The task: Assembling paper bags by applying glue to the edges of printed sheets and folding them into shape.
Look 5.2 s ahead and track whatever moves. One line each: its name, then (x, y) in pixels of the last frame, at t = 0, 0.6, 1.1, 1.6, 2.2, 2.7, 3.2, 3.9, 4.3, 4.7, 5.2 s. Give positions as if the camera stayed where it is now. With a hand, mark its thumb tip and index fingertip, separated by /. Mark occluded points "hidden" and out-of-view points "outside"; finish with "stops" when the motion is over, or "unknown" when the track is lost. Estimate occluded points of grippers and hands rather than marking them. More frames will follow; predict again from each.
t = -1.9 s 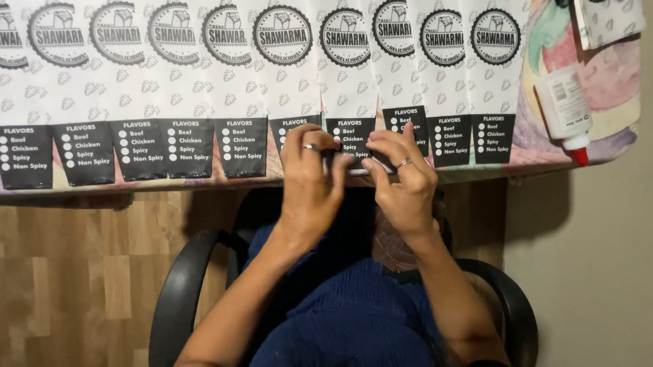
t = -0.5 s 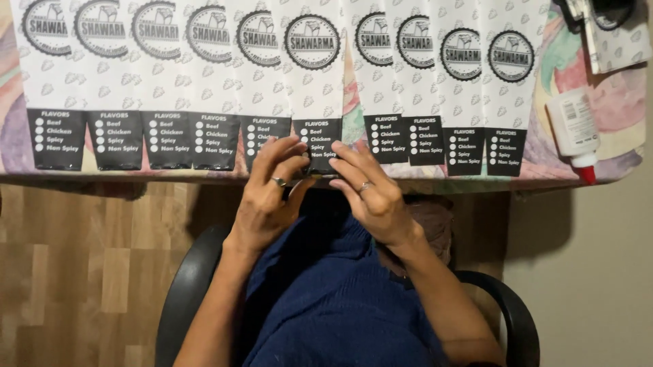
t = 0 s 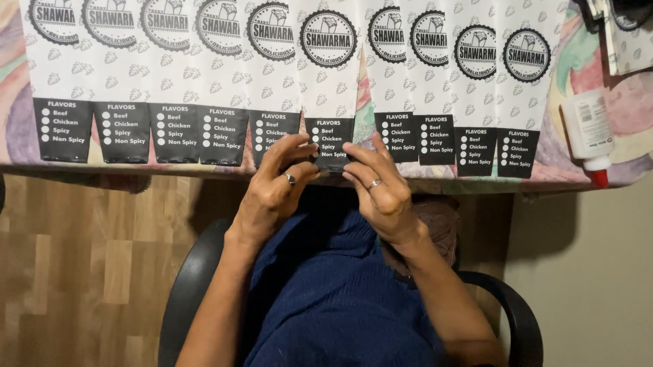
white and black shawarma paper bag: (329, 69) (330, 68) (330, 69) (329, 69) (339, 55) stops
white and black shawarma paper bag: (273, 61) (273, 61) (273, 61) (273, 61) (271, 60) (277, 68) (278, 69) (279, 70) (279, 70) (280, 68) (289, 65)
left hand: (317, 170)/(315, 168) (319, 160)/(310, 154) (331, 158)/(308, 142) (308, 156)/(309, 144) (261, 170)/(248, 148) (264, 172)/(264, 165) (264, 158)/(255, 163) (277, 160)/(252, 146) (257, 157)/(250, 148) (274, 158)/(251, 145) (212, 167)/(198, 153)
right hand: (340, 169)/(343, 167) (331, 158)/(347, 149) (343, 158)/(345, 147) (345, 156)/(345, 144) (323, 158)/(311, 146) (283, 175)/(286, 169) (284, 161)/(294, 166) (287, 161)/(287, 146) (280, 160)/(289, 144) (287, 162)/(289, 144) (302, 158)/(285, 142)

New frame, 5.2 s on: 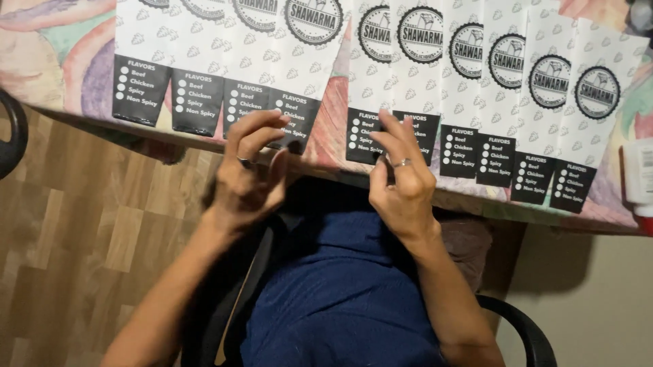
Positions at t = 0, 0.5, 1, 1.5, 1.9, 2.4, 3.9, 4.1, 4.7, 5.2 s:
left hand: (291, 149)/(284, 133) (286, 153)/(280, 142) (284, 149)/(279, 147) (286, 141)/(272, 128) (294, 139)/(275, 128) (284, 136)/(274, 124) (216, 140)/(219, 140) (222, 138)/(219, 137) (220, 130)/(209, 120) (226, 126)/(202, 113)
right hand: (376, 154)/(366, 136) (298, 159)/(302, 143) (305, 155)/(309, 154) (297, 147)/(306, 131) (309, 149)/(307, 134) (303, 147)/(310, 133) (244, 148)/(250, 144) (246, 142)/(252, 144) (240, 138)/(248, 126) (253, 142)/(251, 130)

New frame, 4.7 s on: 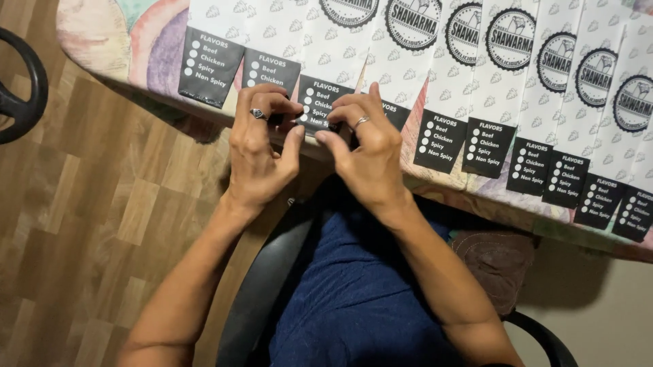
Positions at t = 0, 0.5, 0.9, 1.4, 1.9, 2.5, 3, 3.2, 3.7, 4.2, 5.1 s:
white and black shawarma paper bag: (280, 25) (280, 25) (280, 25) (280, 25) (290, 22) (286, 29) (282, 40) (283, 40) (282, 40) (283, 22) (283, 22)
left hand: (299, 120)/(294, 109) (308, 117)/(288, 101) (299, 115)/(290, 103) (241, 122)/(232, 100) (249, 117)/(248, 108) (248, 106)/(242, 98) (231, 111)/(227, 93) (251, 106)/(230, 89) (241, 103)/(218, 85) (184, 112)/(175, 92) (177, 103)/(171, 91)
right hand: (317, 130)/(330, 120) (330, 136)/(333, 124) (327, 136)/(333, 123) (307, 134)/(303, 114) (277, 131)/(284, 121) (280, 116)/(285, 126) (274, 120)/(278, 111) (281, 122)/(279, 110) (268, 119)/(282, 110) (282, 123)/(269, 103) (212, 110)/(213, 107)

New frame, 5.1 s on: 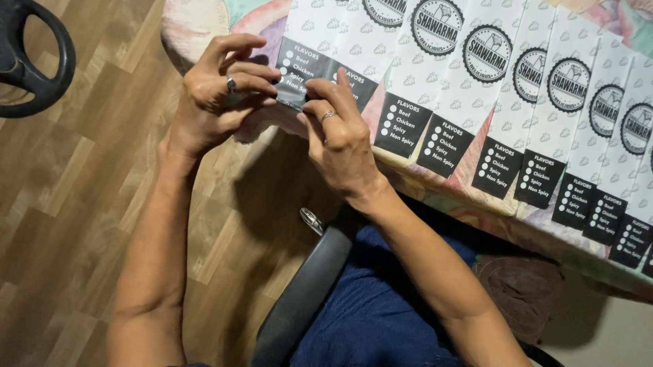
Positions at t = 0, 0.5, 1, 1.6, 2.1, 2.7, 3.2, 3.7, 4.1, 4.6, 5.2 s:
white and black shawarma paper bag: (320, 24) (313, 35) (311, 36) (320, 28) (333, 18) hidden hidden hidden hidden hidden hidden
left hand: (276, 100)/(274, 88) (275, 86)/(261, 74) (261, 81)/(259, 59) (273, 81)/(241, 51) (268, 69)/(266, 55) (535, 269)/(532, 245) (497, 294)/(491, 270) (482, 289)/(482, 271) (485, 284)/(476, 275) (492, 290)/(485, 281) (491, 289)/(469, 281)
right hand: (301, 111)/(305, 107) (309, 99)/(314, 109) (305, 105)/(306, 89) (298, 98)/(313, 91) (319, 114)/(306, 84) (626, 321)/(640, 312) (512, 292)/(525, 288) (547, 307)/(561, 290) (538, 298)/(544, 306) (540, 315)/(555, 309) (567, 318)/(567, 326)

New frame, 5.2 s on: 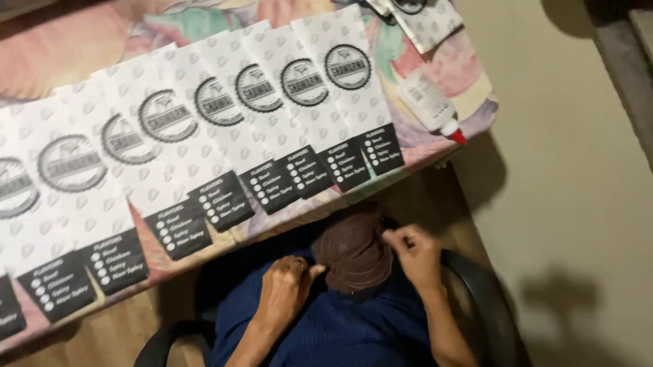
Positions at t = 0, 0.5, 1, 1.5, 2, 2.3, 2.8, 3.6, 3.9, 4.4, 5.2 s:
stack of shawarma paper bags: hidden hidden hidden (139, 160) (122, 158) (121, 155) (44, 155) (54, 183) (97, 162) (157, 167) (164, 149)
left hand: (321, 268)/(299, 281) outside (33, 203)/outside (121, 175)/(10, 172) (131, 163)/(40, 137) (118, 158)/(47, 142) (68, 182)/(75, 138) (80, 176)/(67, 144) (112, 176)/(93, 141) (101, 208)/(21, 160) (110, 189)/(32, 143)
right hand: (388, 234)/(392, 239) (344, 170)/(356, 125) (228, 191)/(254, 134) (191, 202)/(217, 138) (156, 202)/(155, 142) (158, 197)/(159, 136) (141, 183)/(110, 155) (176, 211)/(196, 119) (189, 156)/(202, 138) (243, 130)/(244, 110) (277, 103)/(292, 89)

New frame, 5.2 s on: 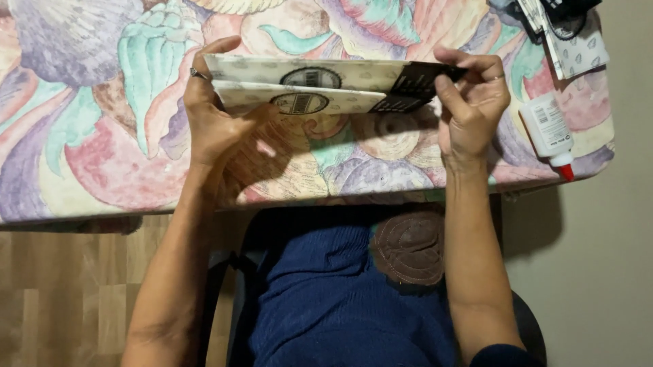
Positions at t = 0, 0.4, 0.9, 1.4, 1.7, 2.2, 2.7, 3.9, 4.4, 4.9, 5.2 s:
stack of shawarma paper bags: (329, 87) (334, 88) (335, 89) (331, 90) (331, 90) (323, 89) (327, 87) (318, 100) (321, 100) (323, 101) (318, 103)
left hand: (272, 107)/(234, 44) (282, 104)/(243, 47) (282, 104)/(244, 46) (280, 109)/(245, 47) (280, 110)/(245, 46) (281, 111)/(247, 47) (279, 109)/(247, 47) (276, 100)/(250, 61) (278, 100)/(251, 55) (275, 105)/(251, 61) (272, 110)/(251, 61)
right hand: (439, 79)/(465, 69) (435, 95)/(457, 75) (445, 99)/(470, 76) (466, 108)/(477, 95) (467, 111)/(493, 81) (437, 120)/(441, 99) (459, 98)/(470, 93) (405, 121)/(420, 77) (432, 117)/(440, 106) (425, 125)/(449, 111) (419, 140)/(443, 109)

